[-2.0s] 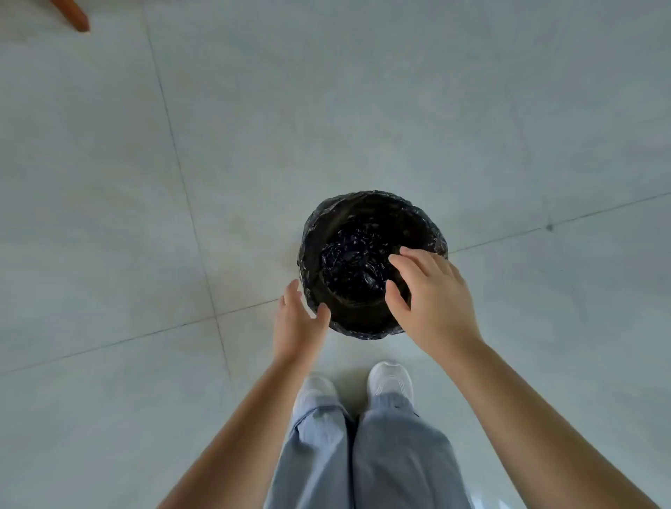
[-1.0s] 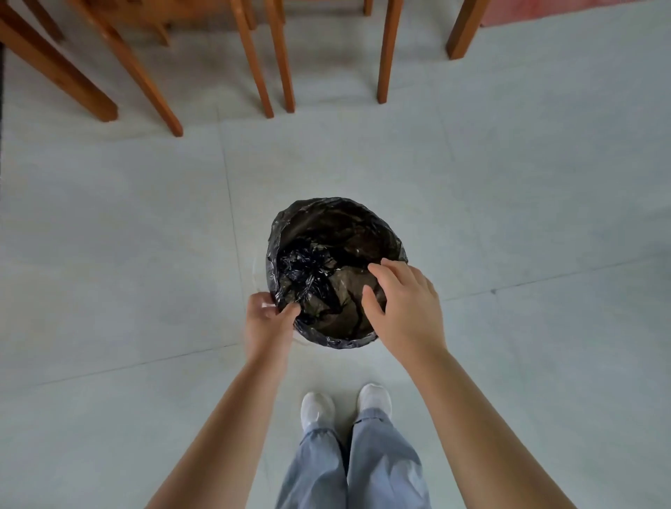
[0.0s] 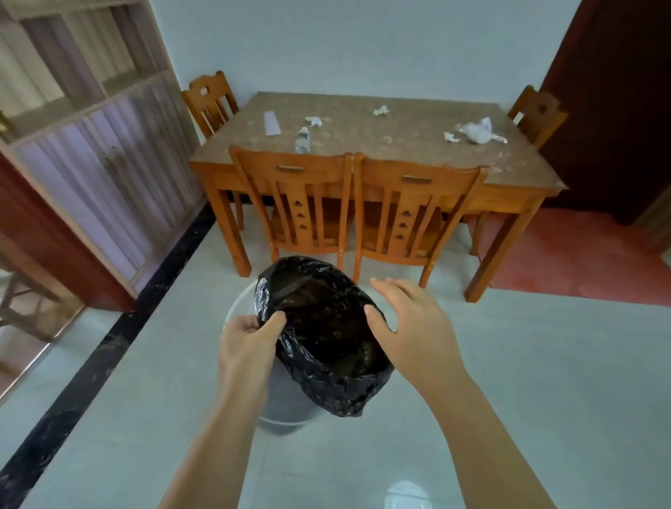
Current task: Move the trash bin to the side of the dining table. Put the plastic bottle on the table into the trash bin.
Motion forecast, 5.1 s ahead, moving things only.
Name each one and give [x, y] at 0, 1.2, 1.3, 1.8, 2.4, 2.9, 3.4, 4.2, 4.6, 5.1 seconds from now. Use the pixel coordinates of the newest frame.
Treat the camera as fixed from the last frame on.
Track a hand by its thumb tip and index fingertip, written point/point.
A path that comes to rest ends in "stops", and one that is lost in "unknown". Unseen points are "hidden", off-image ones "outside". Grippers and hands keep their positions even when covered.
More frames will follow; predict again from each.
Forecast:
translucent trash bin with black liner: [312, 338] [134, 146] [143, 124] [181, 57] [211, 55] [225, 57] [222, 55] [190, 53] [137, 58] [135, 60]
plastic bottle with green label: [303, 141] [303, 141] [303, 141] [303, 141] [303, 141] [302, 141] [286, 97] [225, 107] [172, 91] [167, 88]
left hand: [282, 315]/[265, 330] [140, 162]/[133, 173] [145, 142]/[137, 148] [185, 73]/[178, 80] [222, 63]/[215, 69] [237, 69]/[230, 74] [233, 67]/[226, 71] [198, 70]/[193, 73] [141, 73]/[138, 80] [142, 69]/[136, 72]
right hand: [368, 303]/[371, 275] [209, 163]/[210, 155] [214, 144]/[215, 135] [246, 101]/[249, 93] [287, 125]/[296, 122] [292, 142]/[307, 140] [277, 99]/[290, 94] [223, 93]/[230, 87] [194, 91]/[201, 90] [200, 95]/[206, 92]

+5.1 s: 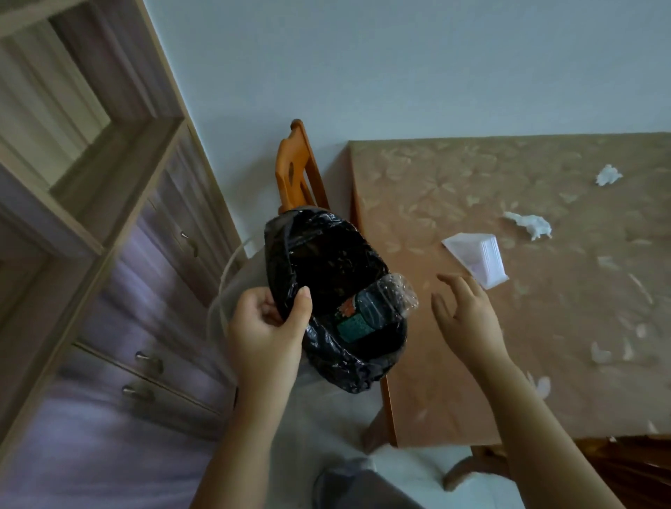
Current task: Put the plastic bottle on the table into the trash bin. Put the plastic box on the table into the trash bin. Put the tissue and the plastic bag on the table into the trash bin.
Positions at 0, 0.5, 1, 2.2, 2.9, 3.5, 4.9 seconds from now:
translucent trash bin with black liner: [317, 299] [386, 163] [406, 129] [438, 122] [430, 117] [433, 116] [502, 104]
plastic bottle with green label: [369, 313] [417, 196] [428, 165] [451, 154] [440, 149] [449, 148] [532, 114]
clear plastic box: [479, 258] [479, 258] [474, 251] [502, 242] [460, 165] [459, 165] [503, 119]
long crumpled white tissue: [530, 225] [530, 225] [530, 225] [530, 225] [530, 225] [530, 225] [516, 222]
left hand: [302, 286]/[286, 306] [380, 158]/[362, 168] [403, 121]/[390, 129] [439, 114]/[427, 116] [435, 108]/[422, 109] [430, 101]/[419, 106] [480, 94]/[475, 105]
right hand: [437, 294]/[441, 274] [494, 233]/[501, 219] [470, 229]/[488, 222] [500, 209]/[531, 214] [460, 128]/[477, 113] [471, 143]/[477, 132] [526, 230]/[525, 231]

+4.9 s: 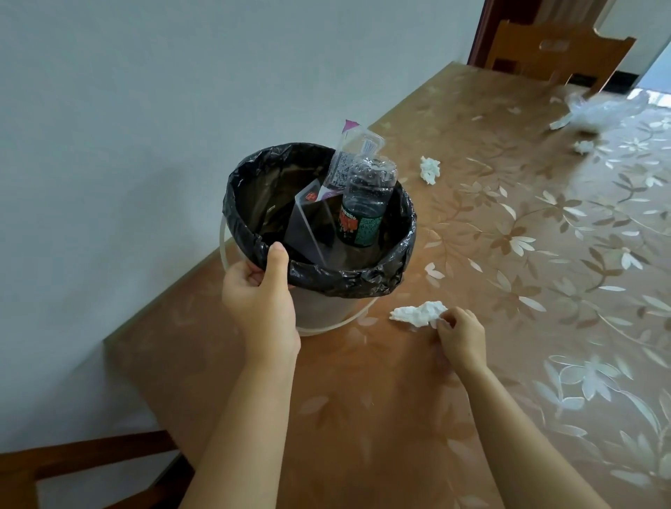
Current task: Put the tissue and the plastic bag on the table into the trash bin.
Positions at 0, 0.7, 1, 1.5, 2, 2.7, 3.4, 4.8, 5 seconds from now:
translucent trash bin with black liner: [318, 236] [132, 384] [5, 461] outside [24, 355] [89, 505] hidden outside outside
plastic bottle with green label: [363, 210] [200, 376] [87, 468] [63, 374] [90, 327] [172, 493] hidden outside outside
clear plastic box: [318, 215] [138, 356] [11, 410] outside [24, 341] [92, 473] hidden outside outside
long crumpled white tissue: [419, 314] [274, 308] [115, 393] hidden hidden hidden hidden hidden hidden
left hand: [272, 243]/[276, 259] [65, 379]/[70, 406] outside outside outside outside/[25, 507] unknown
right hand: [442, 322]/[440, 323] [304, 331]/[298, 335] [139, 405]/[129, 401] [202, 343]/[203, 338] [242, 295]/[243, 291] [357, 446]/[356, 435] unknown

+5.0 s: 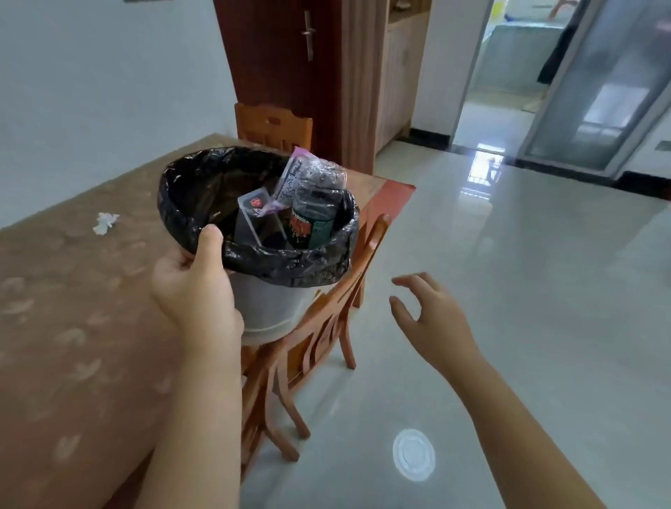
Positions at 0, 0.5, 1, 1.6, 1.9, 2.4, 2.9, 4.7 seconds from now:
translucent trash bin with black liner: [260, 239] [314, 164] [276, 149] [257, 143] [258, 150] [282, 147] [291, 145] [255, 120]
plastic bottle with green label: [313, 213] [342, 146] [294, 134] [264, 132] [262, 139] [285, 136] [293, 134] [261, 114]
clear plastic box: [260, 215] [312, 150] [272, 142] [251, 138] [251, 145] [274, 141] [281, 137] [247, 114]
thin white plastic bag: [266, 173] [266, 173] [266, 173] [266, 173] [261, 175] [283, 153] [270, 109] [254, 142]
long white paper strip: hidden hidden [281, 113] [281, 113] [281, 113] [281, 113] [281, 113] [268, 159]
left hand: [209, 225]/[211, 246] [280, 159]/[294, 182] [261, 150]/[267, 165] [249, 148]/[260, 156] [251, 149]/[259, 165] [273, 149]/[287, 158] [278, 144]/[294, 156] [245, 122]/[255, 123]
right hand: [391, 296]/[391, 279] [389, 194]/[382, 187] [336, 163]/[330, 160] [275, 162]/[268, 153] [275, 165]/[275, 168] [273, 119]/[273, 117] [258, 66]/[265, 54] [286, 164]/[284, 167]

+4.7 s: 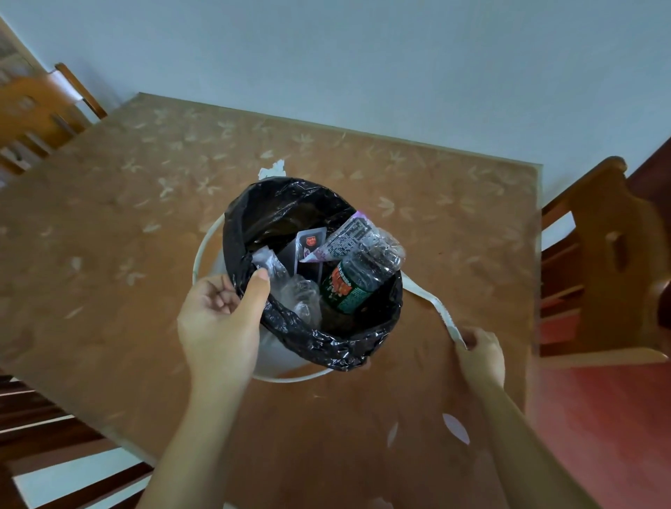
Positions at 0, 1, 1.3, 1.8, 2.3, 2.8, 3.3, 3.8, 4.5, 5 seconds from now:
translucent trash bin with black liner: [304, 279] [190, 410] [118, 457] [101, 428] [125, 330] [131, 315] [121, 349] [22, 423] outside outside
plastic bottle with green label: [359, 276] [261, 395] [194, 445] [172, 417] [187, 309] [190, 291] [183, 316] [94, 396] outside outside
clear plastic box: [308, 254] [191, 371] [125, 415] [104, 380] [124, 298] [132, 282] [118, 313] [10, 379] outside outside
thin white plastic bag: [291, 294] [178, 422] [117, 474] [103, 444] [129, 349] [135, 333] [122, 368] [25, 447] outside outside
long white paper strip: [432, 300] [272, 299] [170, 386] [36, 499] [100, 344] [113, 311] [94, 355] outside hidden outside
small crumpled white tissue: [349, 298] [349, 298] [349, 298] [349, 298] [349, 298] [340, 297] [338, 308] [194, 289] hidden hidden
left hand: [257, 268]/[242, 295] [123, 393]/[95, 446] [61, 435]/[27, 505] [48, 408]/[12, 472] [78, 324]/[55, 373] [74, 316]/[65, 350] [56, 350]/[40, 391] outside outside outside
right hand: [457, 336]/[457, 332] [371, 355]/[365, 353] [306, 374]/[292, 372] [185, 358]/[178, 350] [337, 304]/[338, 297] [333, 306]/[341, 297] [333, 320]/[332, 322] [173, 323]/[168, 333] outside outside

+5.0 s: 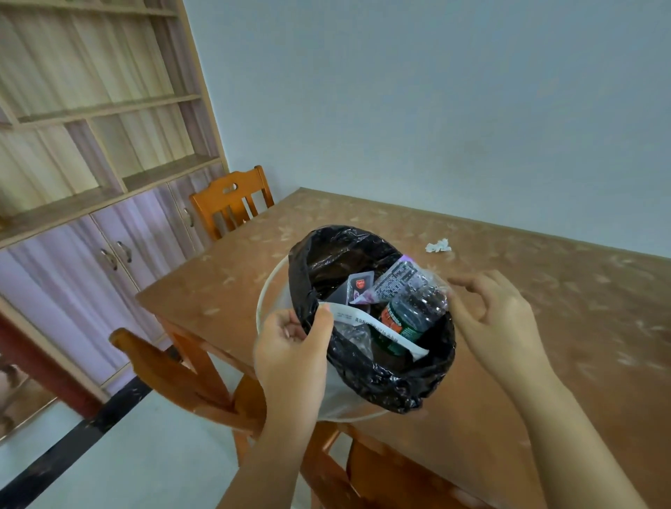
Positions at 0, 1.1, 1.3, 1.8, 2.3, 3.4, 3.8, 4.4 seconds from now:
translucent trash bin with black liner: [360, 323] [346, 199] [358, 198] [368, 196] [367, 201] [342, 213] [313, 241] [255, 265]
plastic bottle with green label: [411, 313] [368, 199] [378, 199] [385, 200] [383, 204] [365, 212] [357, 217] [288, 264]
clear plastic box: [358, 290] [349, 189] [362, 189] [372, 189] [370, 194] [346, 203] [321, 225] [265, 245]
thin white plastic bag: [354, 336] hidden hidden hidden hidden hidden hidden [248, 278]
long white paper strip: [373, 323] [355, 204] [368, 203] [377, 202] [375, 208] [350, 218] [322, 240] [259, 268]
crumpled white tissue wad: [438, 247] [438, 247] [438, 247] [438, 247] [434, 248] [403, 228] [329, 221] hidden
left hand: [322, 304]/[309, 330] [339, 194]/[330, 206] [354, 193]/[346, 202] [364, 191]/[359, 199] [362, 192]/[357, 200] [328, 201]/[324, 215] [304, 225]/[300, 233] [235, 256]/[224, 261]
right hand: [448, 290]/[445, 280] [415, 249]/[419, 247] [423, 246]/[427, 245] [435, 241]/[437, 237] [431, 252]/[436, 248] [404, 231]/[405, 228] [331, 222]/[334, 218] [312, 295]/[324, 283]

